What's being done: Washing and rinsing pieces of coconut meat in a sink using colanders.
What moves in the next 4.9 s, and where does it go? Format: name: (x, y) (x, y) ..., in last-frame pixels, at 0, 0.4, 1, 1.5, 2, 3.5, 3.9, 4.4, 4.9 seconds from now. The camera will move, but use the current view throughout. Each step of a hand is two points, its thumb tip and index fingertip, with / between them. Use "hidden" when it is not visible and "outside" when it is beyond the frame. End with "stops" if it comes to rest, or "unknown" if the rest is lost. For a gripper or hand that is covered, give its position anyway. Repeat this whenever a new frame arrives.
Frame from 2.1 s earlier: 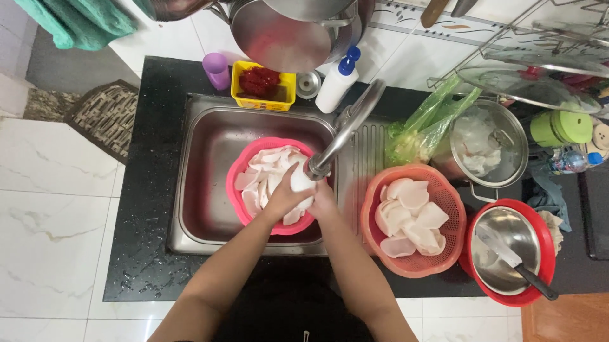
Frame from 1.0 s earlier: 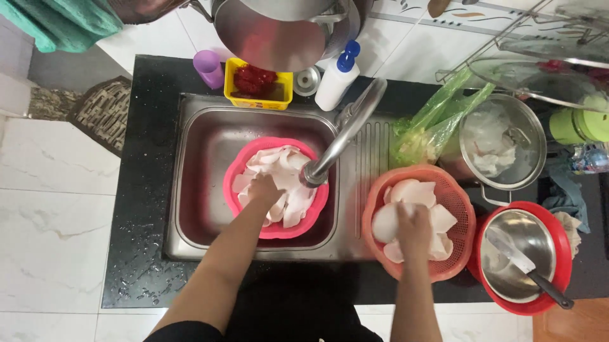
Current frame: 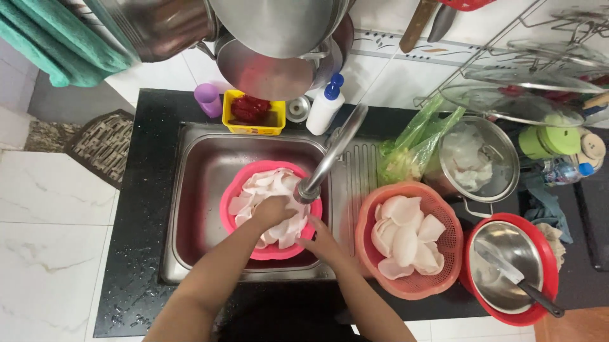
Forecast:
white coconut meat piece: (293, 217) (301, 214) (300, 210) (299, 207) (300, 211) (295, 211) (299, 204) (280, 207) (327, 204)
left hand: (296, 211)/(289, 201) (303, 195)/(301, 190) (304, 217)/(304, 215) (308, 223)/(291, 193) (292, 204)/(282, 198) (293, 205)/(290, 198) (295, 207)/(292, 191) (291, 211)/(290, 228) (276, 206)/(281, 201)
right hand: (293, 243)/(306, 215) (310, 201)/(309, 198) (312, 196)/(300, 199) (309, 194)/(311, 198) (304, 203)/(311, 212) (303, 209)/(308, 207) (310, 216)/(312, 206) (293, 203)/(299, 196) (339, 203)/(333, 192)

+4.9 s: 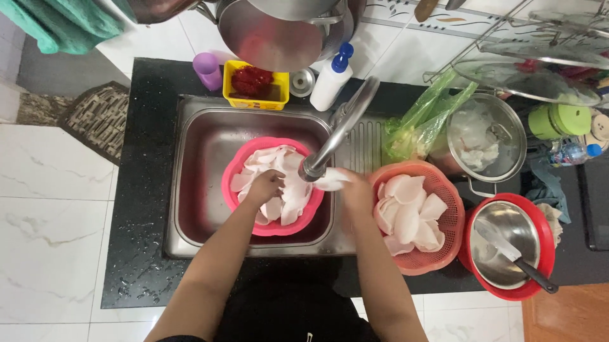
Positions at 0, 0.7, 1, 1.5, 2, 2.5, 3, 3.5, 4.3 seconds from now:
white coconut meat piece: (331, 180) (413, 202) stops
large curved coconut meat piece: hidden hidden hidden (300, 201) (302, 186) (310, 190) (301, 179) (300, 183) (308, 192)
left hand: (279, 181)/(283, 176) (276, 179)/(277, 180) (293, 186)/(290, 184) (294, 213)/(295, 200) (301, 190)/(295, 177) (310, 189)/(303, 185) (288, 180)/(290, 171) (287, 184)/(286, 170) (312, 183)/(314, 175)
right hand: (343, 179)/(337, 168) (380, 210)/(388, 199) (319, 185)/(310, 197) (299, 191)/(308, 181) (307, 179)/(309, 161) (311, 191)/(326, 171) (310, 173)/(310, 177) (307, 190)/(309, 180) (306, 187)/(295, 186)

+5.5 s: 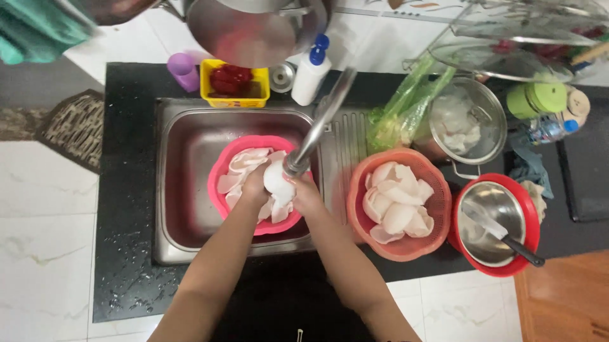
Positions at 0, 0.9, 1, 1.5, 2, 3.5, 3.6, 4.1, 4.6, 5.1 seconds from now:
large curved coconut meat piece: (278, 181) (415, 218) (418, 216) (429, 206) stops
white coconut meat piece: hidden hidden hidden (287, 182) (286, 191) (286, 179) (288, 180) (304, 184) (388, 199) (386, 203)
left hand: (278, 156)/(274, 169) (291, 198)/(277, 190) (289, 196)/(278, 184) (286, 180)/(282, 173) (286, 183)/(283, 183) (282, 174)/(282, 181) (277, 170)/(278, 177) (290, 178)/(288, 174) (257, 198)/(254, 183) (278, 176)/(276, 166)
right hand: (280, 174)/(283, 162) (411, 230)/(408, 223) (401, 230)/(415, 227) (313, 216)/(317, 202) (290, 161)/(284, 162) (293, 185)/(296, 162) (298, 187)/(297, 164) (316, 190)/(311, 169) (401, 213)/(394, 214) (307, 186)/(320, 173)

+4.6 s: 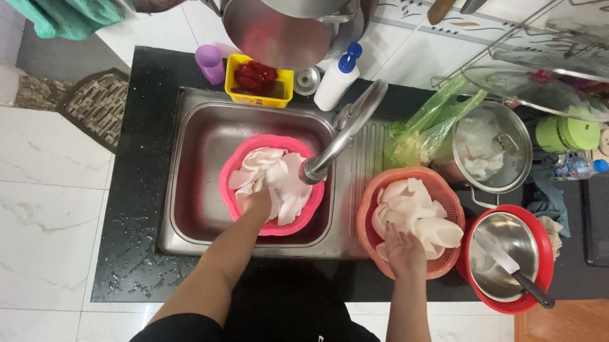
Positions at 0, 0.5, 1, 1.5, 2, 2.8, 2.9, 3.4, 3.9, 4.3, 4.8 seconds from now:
rounded coconut meat piece: hidden (298, 183) (303, 195) (305, 194) (309, 189) (301, 179) (296, 179) (306, 181) (399, 222) (392, 218) (392, 218)
white coconut meat piece: hidden hidden hidden hidden hidden hidden hidden hidden hidden (301, 175) (306, 193)
left hand: (265, 198)/(264, 182) (290, 181)/(289, 170) (305, 192)/(294, 182) (299, 191)/(298, 176) (300, 184)/(294, 178) (286, 184)/(294, 171) (284, 183)/(288, 173) (297, 187)/(292, 179) (284, 210)/(281, 204) (301, 182)/(298, 169) (297, 190)/(297, 178)
right hand: (410, 234)/(402, 234) (318, 194)/(332, 182) (303, 195)/(310, 188) (301, 184)/(314, 175) (305, 189)/(316, 177) (300, 180)/(308, 175) (300, 176)/(301, 170) (319, 188)/(313, 174) (411, 235)/(390, 225) (313, 189)/(316, 184) (312, 183)/(315, 183)

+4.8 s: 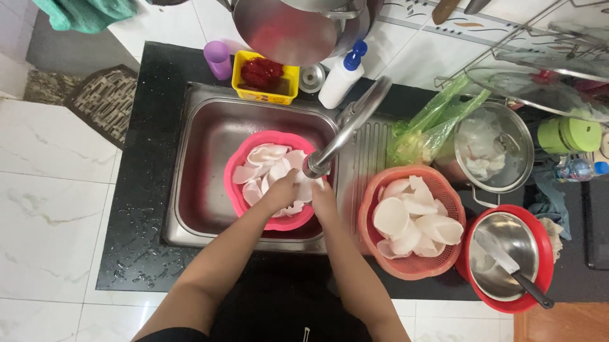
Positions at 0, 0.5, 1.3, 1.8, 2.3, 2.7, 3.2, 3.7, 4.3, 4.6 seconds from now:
white coconut meat piece: (305, 186) (301, 186) (300, 171) (300, 179) (343, 182) (427, 210) (426, 186) stops
left hand: (297, 186)/(298, 174) (294, 196)/(298, 178) (297, 175)/(299, 171) (301, 166)/(300, 159) (324, 177)/(315, 180) (288, 183)/(286, 181) (302, 191)/(292, 181) (298, 190)/(293, 183) (294, 167)/(294, 157) (300, 179)/(293, 158)
right hand: (312, 180)/(316, 180) (317, 182)/(318, 183) (318, 180)/(319, 182) (314, 178)/(314, 183) (343, 187)/(344, 173) (411, 211)/(441, 217) (361, 224)/(372, 215) (345, 201)/(352, 191) (317, 174)/(310, 173) (320, 174)/(316, 169)

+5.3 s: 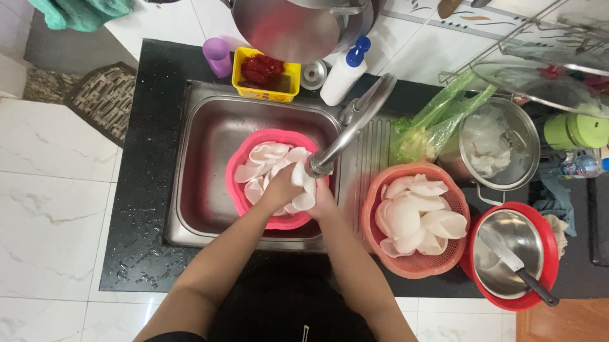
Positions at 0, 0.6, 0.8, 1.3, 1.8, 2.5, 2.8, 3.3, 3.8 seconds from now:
oval coconut meat piece: (304, 185) (303, 175) (298, 175) (348, 175) (395, 187) stops
white coconut meat piece: hidden hidden hidden hidden (296, 188) (297, 178) (301, 180) (304, 179) (312, 178)
left hand: (309, 188)/(303, 162) (292, 166)/(290, 160) (282, 166)/(279, 167) (287, 188)/(283, 188) (303, 193)/(314, 185) (284, 160)/(289, 169) (291, 160)/(293, 167) (304, 188)/(309, 166) (297, 168)/(299, 166)
right hand: (304, 169)/(291, 170) (305, 188)/(319, 176) (316, 184)/(315, 183) (363, 184)/(362, 169) (386, 231)/(415, 224) (309, 166)/(305, 168) (308, 178)/(305, 176) (303, 172)/(309, 168) (317, 178)/(318, 175)

